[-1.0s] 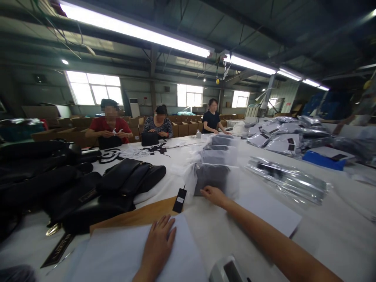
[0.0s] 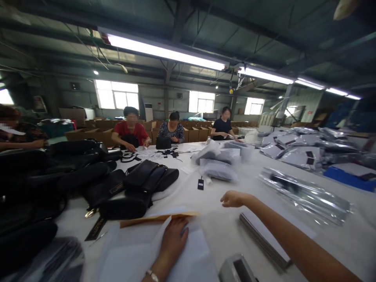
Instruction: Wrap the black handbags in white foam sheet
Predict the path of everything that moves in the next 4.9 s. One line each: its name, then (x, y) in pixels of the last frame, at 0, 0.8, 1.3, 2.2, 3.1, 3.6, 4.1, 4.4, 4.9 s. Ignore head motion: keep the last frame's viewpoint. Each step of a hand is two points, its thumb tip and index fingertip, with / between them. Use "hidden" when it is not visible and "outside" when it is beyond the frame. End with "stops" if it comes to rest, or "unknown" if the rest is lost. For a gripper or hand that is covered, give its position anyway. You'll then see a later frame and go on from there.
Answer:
white foam sheet: (159, 255) hidden outside hidden hidden hidden hidden hidden hidden
left hand: (187, 230)/(190, 222) (150, 220)/(154, 213) (155, 217)/(162, 215) outside unknown
right hand: (222, 207)/(221, 205) outside/(171, 270) outside/(208, 268) unknown

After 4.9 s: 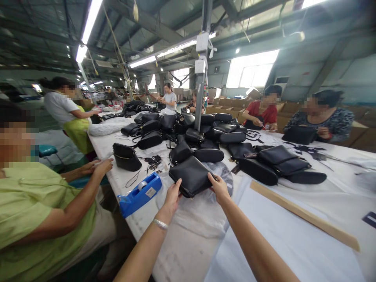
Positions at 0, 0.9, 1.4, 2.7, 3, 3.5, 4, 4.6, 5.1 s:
black leather handbag: (192, 176) (292, 278) (287, 277) (297, 268) (310, 265) (315, 260) (318, 263) (311, 258) (303, 256)
left hand: (182, 178)/(183, 180) (227, 221)/(228, 213) (206, 215)/(199, 202) (265, 275)/outside (280, 235)/(286, 234) (292, 215)/(302, 217) (289, 213)/(295, 217) (288, 209)/(297, 209) (279, 228)/(296, 207)
right hand: (210, 172)/(209, 173) outside outside outside outside outside outside outside outside/(361, 278)

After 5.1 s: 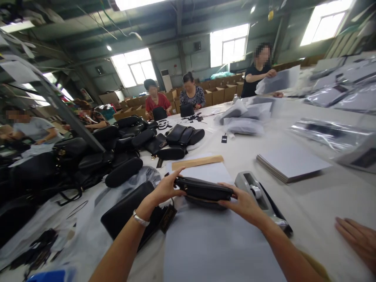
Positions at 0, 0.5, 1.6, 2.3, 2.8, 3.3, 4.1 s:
black leather handbag: (206, 192) (205, 202) (206, 215) (205, 215) (217, 195) (203, 211) (205, 212)
left hand: (185, 192)/(186, 168) (178, 220)/(177, 191) (159, 214)/(172, 203) (174, 230)/(175, 210) unknown
right hand: (220, 200)/(218, 182) (228, 200)/(217, 195) (221, 215)/(227, 194) (222, 214)/(226, 195) (223, 220)/(232, 197) (223, 223)/(230, 200) (298, 278)/(300, 262)

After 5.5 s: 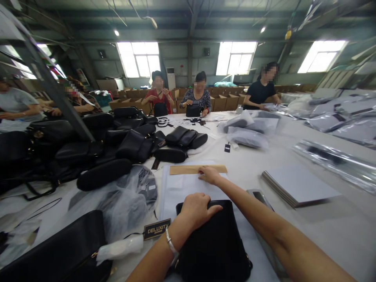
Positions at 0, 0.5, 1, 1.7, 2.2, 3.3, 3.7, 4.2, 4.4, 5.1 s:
white foam sheet: (197, 196) (199, 199) (196, 208) (211, 219) (211, 224) outside outside outside outside outside
black leather handbag: (211, 241) hidden hidden outside stops
right hand: (201, 176)/(200, 172) (201, 179)/(201, 177) (199, 180)/(199, 176) (200, 172)/(200, 171) (227, 224)/(221, 213) outside outside outside outside outside

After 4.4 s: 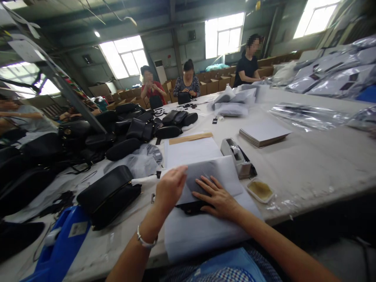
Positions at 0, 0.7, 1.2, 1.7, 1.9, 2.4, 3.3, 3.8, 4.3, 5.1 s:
left hand: (183, 177)/(186, 168) (196, 205)/(200, 191) (196, 192)/(198, 179) unknown
right hand: (203, 207)/(194, 194) (253, 231)/(246, 219) (231, 236)/(224, 222) (227, 231)/(223, 226) (226, 228)/(224, 227) (267, 209)/(259, 201) (274, 216)/(256, 207) (270, 219)/(257, 211) (249, 221)/(239, 213) (215, 205)/(208, 205)

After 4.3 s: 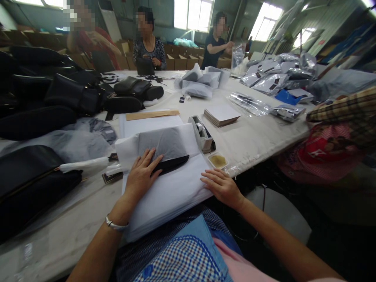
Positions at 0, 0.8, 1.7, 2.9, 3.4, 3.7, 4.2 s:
white foam sheet: (164, 172) (163, 167) (161, 151) (166, 149) (162, 150) stops
left hand: (160, 169)/(162, 156) (161, 173)/(162, 156) (141, 158)/(143, 143) (163, 160)/(164, 147) stops
right hand: (208, 185)/(201, 180) (180, 177)/(173, 178) (165, 144)/(166, 144) (200, 129)/(199, 125) (206, 132)/(206, 134) (215, 136)/(213, 137) (212, 146)/(213, 149)

